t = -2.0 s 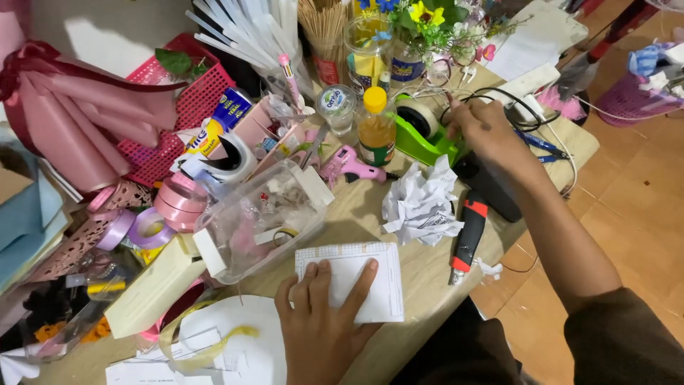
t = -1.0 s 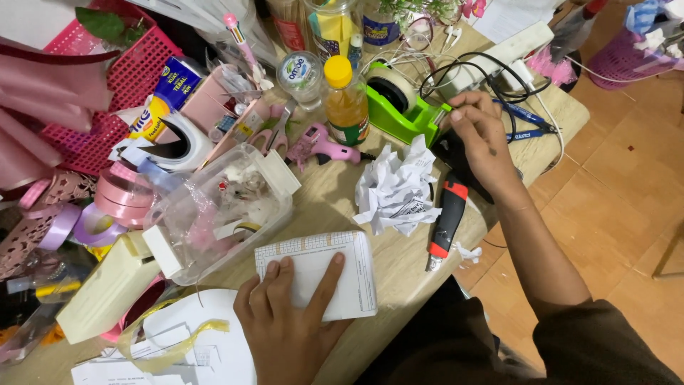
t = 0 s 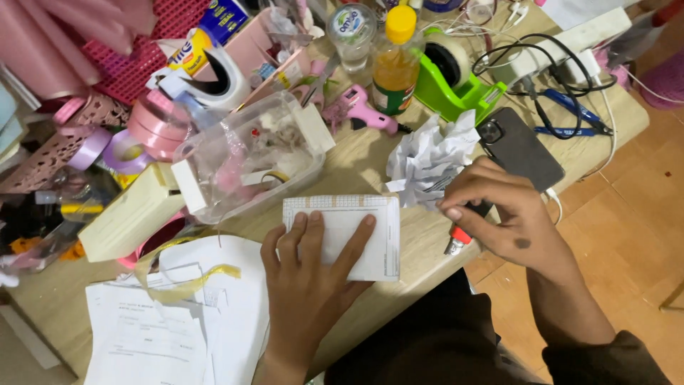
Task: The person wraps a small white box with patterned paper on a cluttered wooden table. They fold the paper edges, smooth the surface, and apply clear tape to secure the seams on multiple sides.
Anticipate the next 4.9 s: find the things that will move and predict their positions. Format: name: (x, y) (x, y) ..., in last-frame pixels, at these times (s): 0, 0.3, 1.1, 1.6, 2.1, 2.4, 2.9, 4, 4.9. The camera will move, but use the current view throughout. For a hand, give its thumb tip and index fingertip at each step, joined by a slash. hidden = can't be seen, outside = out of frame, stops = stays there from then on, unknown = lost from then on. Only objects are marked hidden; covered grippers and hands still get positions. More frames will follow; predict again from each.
strip of clear tape: (417, 195) (363, 205) (359, 205) (356, 200) (383, 190) (384, 197) (388, 199) hidden hidden
left hand: (386, 271)/(368, 220) (380, 266)/(362, 223) (384, 282)/(360, 224) (378, 279)/(369, 220) (385, 276)/(369, 220) (384, 274)/(371, 222) (382, 277)/(372, 224) (384, 269)/(370, 223) (407, 297)/(384, 232)
right hand: (444, 211)/(439, 208) (389, 217)/(357, 210) (369, 211)/(365, 201) (362, 199)/(349, 176) (383, 191)/(398, 185) (386, 202)/(383, 184) (407, 192)/(390, 206) (535, 81)/(527, 75) (504, 111)/(506, 114)

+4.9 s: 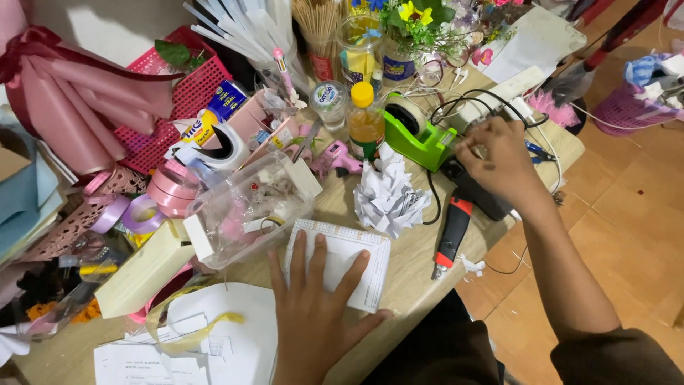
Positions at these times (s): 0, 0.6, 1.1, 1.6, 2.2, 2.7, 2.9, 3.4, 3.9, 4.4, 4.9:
small box wrapped in white patterned paper: (338, 265) (325, 289) (330, 311) (330, 311) (339, 364) (341, 361) (337, 358) (339, 358) (340, 355) (341, 365) (339, 357)
left hand: (394, 312)/(365, 255) (300, 328)/(331, 321) outside outside outside outside/(352, 368) outside/(350, 367) outside/(343, 359) outside/(340, 349) outside (328, 382)/(333, 333)
right hand: (457, 149)/(461, 151) (445, 258)/(436, 255) outside (371, 355)/(368, 317) outside/(364, 359) outside/(381, 367) outside/(364, 368) outside/(362, 369) outside/(362, 368) outside/(364, 364) outside/(365, 369)

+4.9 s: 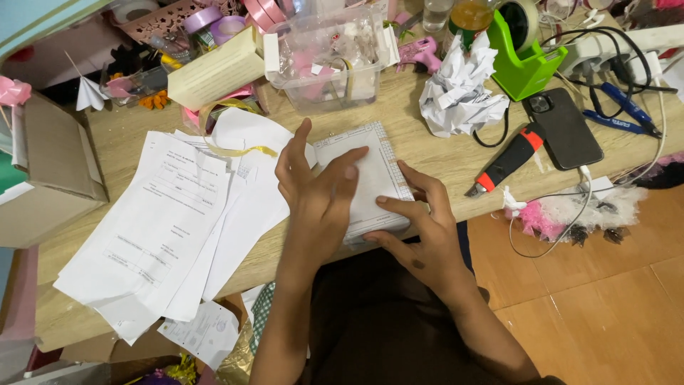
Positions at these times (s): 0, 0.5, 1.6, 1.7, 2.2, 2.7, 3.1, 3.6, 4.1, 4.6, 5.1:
small box wrapped in white patterned paper: (361, 182) (377, 174) (392, 160) (397, 159) (396, 152) (391, 154) stops
left hand: (352, 167)/(367, 154) (385, 211)/(370, 189) (420, 220)/(384, 156) (416, 219)/(391, 152) (409, 206)/(397, 167) (399, 230)/(401, 229) (395, 222)/(396, 202) (398, 224)/(406, 201) (387, 219)/(367, 176) (389, 213)/(366, 184) (390, 203)/(379, 175)
right hand: (370, 233)/(381, 201) (455, 198)/(471, 181) (553, 70)/(554, 80) (558, 67)/(555, 78) (484, 185)/(472, 175) (417, 269)/(385, 229) (449, 225)/(450, 198) (406, 200)/(412, 167) (409, 189)/(435, 148) (407, 183)/(436, 147) (410, 177)/(435, 143)

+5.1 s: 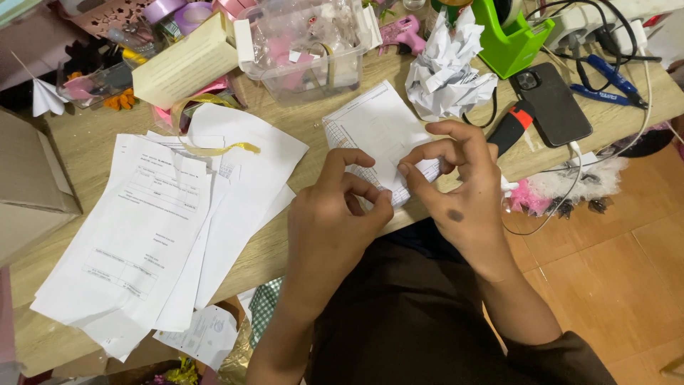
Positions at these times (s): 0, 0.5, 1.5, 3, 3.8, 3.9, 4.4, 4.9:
small box wrapped in white patterned paper: (381, 142) (382, 143) (387, 134) (393, 130) (396, 162) (396, 162) (396, 162) (406, 162)
left hand: (384, 196)/(371, 167) (385, 198)/(377, 175) (399, 170)/(395, 160) (430, 176)/(421, 153) (429, 271)/(420, 237) (420, 264)/(415, 253) (424, 254)/(420, 254) (408, 206)/(414, 185)
right hand: (403, 166)/(427, 130) (403, 171)/(415, 134) (415, 156)/(420, 129) (538, 40)/(547, 68) (433, 266)/(413, 265) (423, 265)/(406, 270) (427, 259)/(414, 248) (453, 203)/(447, 162)

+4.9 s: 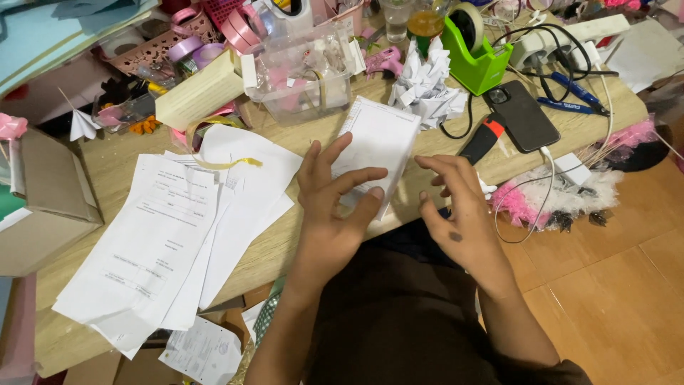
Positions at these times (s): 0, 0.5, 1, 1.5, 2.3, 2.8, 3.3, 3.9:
left hand: (380, 193)/(385, 175) (372, 183)/(379, 174) (377, 181)/(378, 180) (366, 197)/(368, 162) (372, 199)/(381, 177) (395, 185)/(376, 177) (344, 180)/(348, 173) (344, 185)/(347, 175)
right hand: (425, 195)/(417, 159) (399, 178)/(394, 190) (397, 175)/(395, 188) (409, 175)/(403, 189) (393, 176)/(391, 190) (393, 179)/(401, 200) (529, 10)/(497, 49) (512, 63)/(519, 64)

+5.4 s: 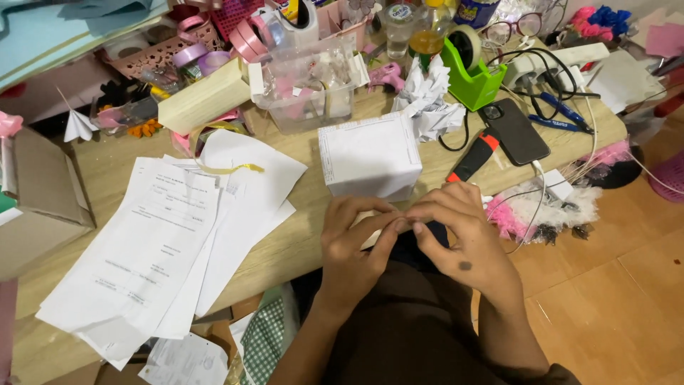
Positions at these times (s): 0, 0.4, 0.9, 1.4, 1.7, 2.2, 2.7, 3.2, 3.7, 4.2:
left hand: (403, 216)/(401, 214) (405, 198)/(412, 188) (388, 189)/(394, 172) (391, 189)/(394, 171) (397, 185)/(397, 167) (395, 177)/(400, 166) (394, 167)/(393, 174) (388, 171)/(384, 181) stops
right hand: (413, 223)/(403, 220) (428, 190)/(437, 170) (417, 169)/(420, 166) (416, 169)/(424, 170) (414, 164)/(426, 170) (416, 165)/(432, 160) (413, 162)/(405, 164) (416, 166)/(407, 167) stops

